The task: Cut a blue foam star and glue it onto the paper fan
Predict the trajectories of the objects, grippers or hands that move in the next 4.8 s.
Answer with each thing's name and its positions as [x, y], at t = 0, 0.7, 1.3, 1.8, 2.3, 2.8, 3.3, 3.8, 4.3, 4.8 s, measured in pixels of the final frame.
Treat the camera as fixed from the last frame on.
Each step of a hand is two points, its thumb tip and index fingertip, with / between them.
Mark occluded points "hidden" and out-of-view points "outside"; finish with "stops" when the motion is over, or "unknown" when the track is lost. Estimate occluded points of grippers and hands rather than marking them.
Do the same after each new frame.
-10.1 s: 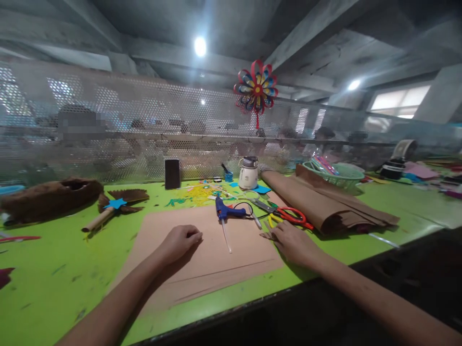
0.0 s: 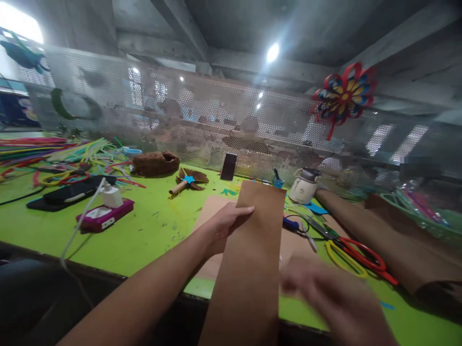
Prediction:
long brown paper strip: [249, 264] [262, 256] [270, 257] [274, 255] [270, 260] [271, 258] [268, 261] [268, 264] [268, 268] [269, 270]
left hand: [255, 211]/[259, 209] [261, 214]/[265, 215] [264, 218]/[270, 213] [260, 219]/[268, 217] [269, 223]/[270, 225] [271, 227]/[267, 237] [268, 230]/[266, 239] [265, 233]/[264, 241] [262, 236]/[264, 244] [264, 234]/[263, 240]

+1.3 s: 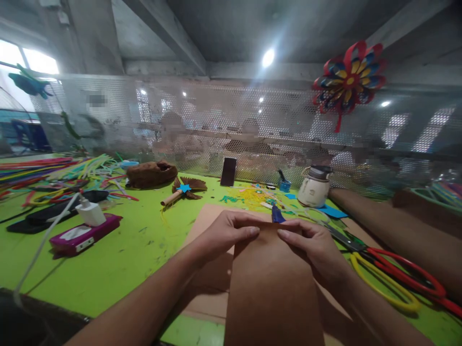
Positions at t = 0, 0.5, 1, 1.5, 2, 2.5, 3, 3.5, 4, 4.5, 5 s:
long brown paper strip: [272, 286] [277, 285] [272, 291] [273, 289] [270, 293] [270, 296] [271, 303] [272, 306] [267, 296] [269, 288] [273, 279]
left hand: [261, 231]/[270, 223] [256, 233]/[266, 230] [268, 237]/[271, 239] [271, 243]/[267, 256] [268, 247]/[268, 258] [265, 251]/[264, 261] [262, 255]/[266, 265] [264, 252]/[264, 259] [267, 244]/[261, 251] [266, 242]/[260, 251] [262, 231]/[253, 243]
right hand: [280, 233]/[277, 228] [291, 235]/[289, 231] [283, 242]/[279, 243] [285, 245]/[279, 249] [279, 245]/[273, 244] [274, 248]/[279, 262] [268, 251]/[273, 262] [272, 250]/[276, 258] [268, 251]/[271, 254] [277, 243]/[273, 240] [294, 222]/[285, 229]

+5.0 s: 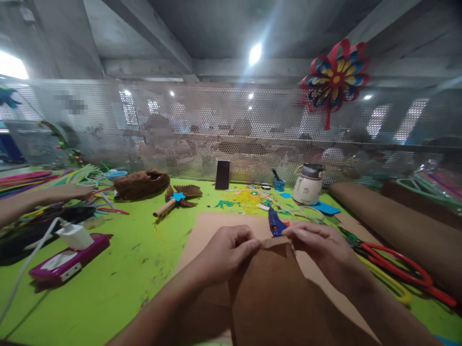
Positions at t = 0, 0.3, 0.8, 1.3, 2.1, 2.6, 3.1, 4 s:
long brown paper strip: [276, 296] [279, 300] [279, 302] [277, 305] [281, 305] [284, 303] [284, 290] [275, 316]
left hand: [261, 243]/[254, 256] [263, 244]/[258, 257] [265, 255]/[262, 264] [270, 252]/[254, 264] [269, 249]/[257, 264] [267, 249]/[255, 268] [261, 240]/[262, 240] [258, 260]/[268, 269]
right hand: [293, 233]/[284, 240] [268, 248]/[271, 251] [272, 245]/[276, 261] [282, 229]/[277, 248] [275, 238]/[272, 251] [279, 234]/[281, 254] [290, 226]/[284, 234] [279, 256]/[286, 273]

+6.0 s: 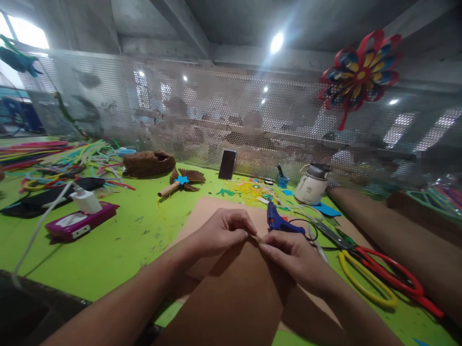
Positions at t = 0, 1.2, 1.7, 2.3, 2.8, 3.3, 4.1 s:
long brown paper strip: [237, 296] [218, 301] [229, 299] [227, 301] [235, 305] [253, 309] [247, 326]
left hand: [249, 238]/[255, 237] [246, 232]/[250, 231] [244, 239]/[249, 237] [247, 231]/[248, 233] [258, 249]/[250, 252] [254, 256]/[249, 259] [240, 252]/[235, 259]
right hand: [262, 248]/[262, 258] [262, 253]/[250, 235] [263, 244]/[261, 251] [259, 256]/[268, 272] [259, 256]/[268, 273] [261, 262]/[269, 272] [262, 253]/[261, 262]

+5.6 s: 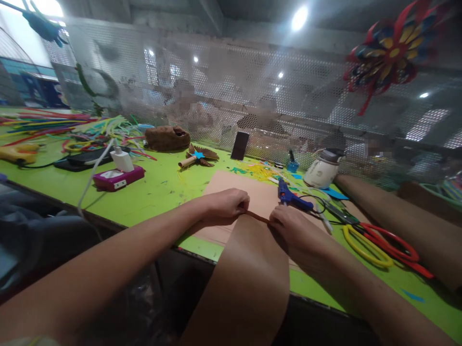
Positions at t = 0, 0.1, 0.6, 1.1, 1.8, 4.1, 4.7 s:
long brown paper strip: [247, 281] [247, 280] [246, 277] [237, 282] [227, 282] [253, 290] [254, 291]
left hand: [243, 211]/[245, 213] [242, 211]/[245, 214] [243, 211]/[248, 212] [248, 211]/[247, 215] [240, 204]/[243, 207] [259, 233]/[258, 228] [259, 234]/[255, 230]
right hand: [274, 225]/[274, 230] [278, 228]/[275, 231] [281, 227]/[280, 232] [269, 219]/[269, 224] [280, 230]/[280, 233] [276, 232]/[265, 221] [281, 237]/[277, 231]

